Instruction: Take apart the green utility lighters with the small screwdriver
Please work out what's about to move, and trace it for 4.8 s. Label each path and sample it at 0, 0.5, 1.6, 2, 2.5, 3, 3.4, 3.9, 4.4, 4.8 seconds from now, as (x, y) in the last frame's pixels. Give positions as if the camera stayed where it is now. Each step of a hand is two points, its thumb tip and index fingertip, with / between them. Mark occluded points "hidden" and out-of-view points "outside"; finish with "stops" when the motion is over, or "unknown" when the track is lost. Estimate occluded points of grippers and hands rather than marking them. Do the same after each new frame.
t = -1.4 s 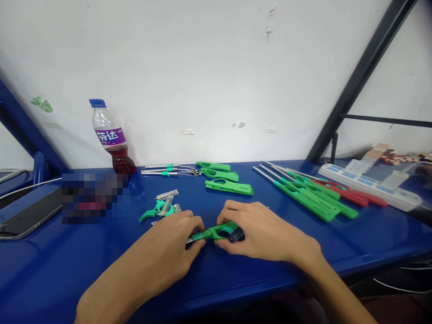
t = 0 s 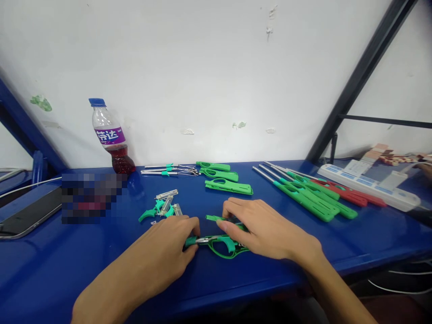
small screwdriver: (239, 226) (249, 212) (259, 222) (263, 225) (263, 218) (252, 221) (253, 225) (249, 226) (243, 227) (239, 226)
green utility lighter body: (226, 246) (233, 244) (233, 244) (233, 244) (236, 243) (235, 244) (236, 244) (236, 244) (234, 244) (230, 243)
green lighter casing half: (229, 222) (242, 206) (239, 220) stops
teal lighter trigger: (227, 243) (227, 243) (180, 221) (166, 214) (160, 230) stops
clear lighter fuel tank: hidden (247, 236) (243, 233) (242, 232) (241, 228) (238, 225) (238, 228) (237, 228) (233, 228) (229, 226)
metal lighter nozzle tube with teal collar: (191, 241) (186, 242) (183, 242) (183, 242) (159, 244) (159, 244) (159, 244) (160, 244) (159, 244) (156, 242)
left hand: (192, 242)/(195, 247) (195, 241)/(201, 235) (170, 219)/(166, 227) (172, 218)/(176, 224) (227, 232)/(227, 241) (224, 228)/(225, 239) (222, 232)/(223, 243) (220, 234)/(222, 245) (217, 233)/(218, 244) (213, 229)/(214, 238)
right hand: (216, 225)/(231, 229) (225, 213)/(235, 208) unknown

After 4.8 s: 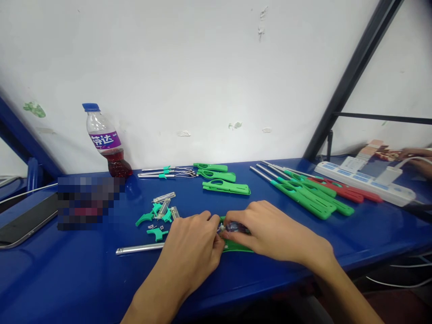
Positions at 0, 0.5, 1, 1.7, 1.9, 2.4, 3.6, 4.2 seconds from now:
small screwdriver: (236, 227) (242, 223) (237, 220) (195, 201) (215, 204) (263, 251) (270, 253) (268, 254)
green utility lighter body: (228, 245) (226, 245) (221, 246) (221, 246) (221, 246) (224, 245) (226, 252) (224, 254)
clear lighter fuel tank: (227, 228) (230, 224) (225, 222) (192, 211) stops
metal lighter nozzle tube with teal collar: (154, 247) (149, 247) (171, 245) (171, 245) (171, 245) (176, 240) (192, 237) (176, 211)
left hand: (210, 231)/(212, 241) (210, 228)/(216, 235) (160, 216)/(162, 225) (136, 220)/(139, 228) (145, 219)/(151, 225) (172, 244)/(185, 234) (187, 234)/(199, 240) (165, 212)/(175, 214)
right hand: (224, 232)/(235, 236) (225, 229)/(234, 233) (219, 230)/(220, 228) (182, 209)/(191, 204) (199, 213)/(205, 212) (247, 253)/(235, 244) (250, 252)/(240, 246) (250, 250)/(239, 246)

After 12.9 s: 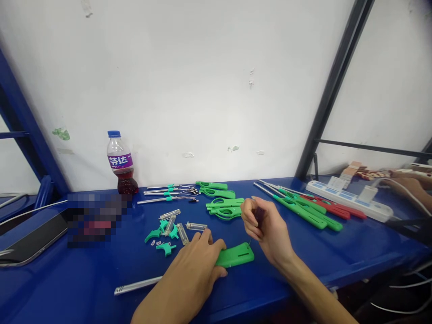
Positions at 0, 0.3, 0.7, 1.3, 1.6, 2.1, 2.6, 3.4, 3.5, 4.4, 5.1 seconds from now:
right hand: (253, 196)/(255, 222) (246, 194)/(249, 206) (254, 195)/(261, 206) (255, 200)/(253, 208) (254, 200)/(247, 207) (247, 207)/(245, 203) (258, 207)/(253, 210) (256, 208)/(251, 209) (255, 206)/(252, 206) (257, 206)/(254, 208) (256, 204)/(254, 204)

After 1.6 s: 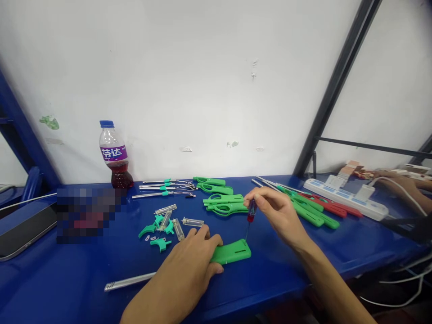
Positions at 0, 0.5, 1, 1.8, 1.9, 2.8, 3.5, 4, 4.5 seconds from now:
right hand: (253, 196)/(246, 203) (246, 203)/(244, 200) (257, 204)/(252, 207) (255, 204)/(250, 205) (255, 202)/(251, 202) (257, 203)/(253, 204) (256, 200)/(253, 200) (256, 201)/(253, 200) (253, 204)/(253, 200)

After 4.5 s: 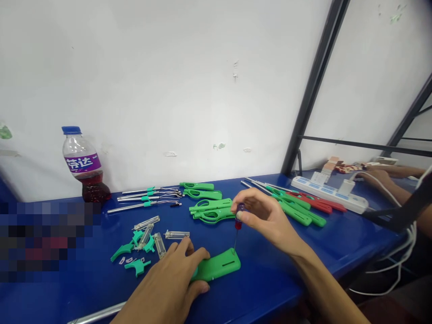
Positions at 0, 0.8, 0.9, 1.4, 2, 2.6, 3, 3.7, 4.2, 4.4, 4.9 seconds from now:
small screwdriver: (238, 225) (237, 222) (237, 222) (235, 221) (243, 209) (245, 235) (243, 235) (241, 230) (248, 213) (251, 204) (240, 238)
green utility lighter: (208, 268) (208, 269) (208, 269) (208, 268) (207, 267) (207, 267) (208, 269) (198, 273) stops
left hand: (198, 282)/(211, 264) (197, 282)/(211, 265) (197, 280)/(211, 264) (198, 277)/(210, 263) (197, 279)/(209, 261) (199, 277)/(208, 264) (199, 277)/(211, 262) (215, 246)/(218, 263) (162, 240)/(166, 243) (139, 246)/(142, 255) (155, 295)/(170, 273)
right hand: (236, 215)/(235, 210) (232, 223)/(234, 212) (231, 222)/(233, 212) (229, 225)/(229, 212) (238, 211)/(224, 199) (231, 261)/(231, 253) (229, 253)/(233, 253) (213, 242)/(218, 247) (221, 213)/(220, 218) (228, 203)/(229, 209) (219, 269)/(217, 248)

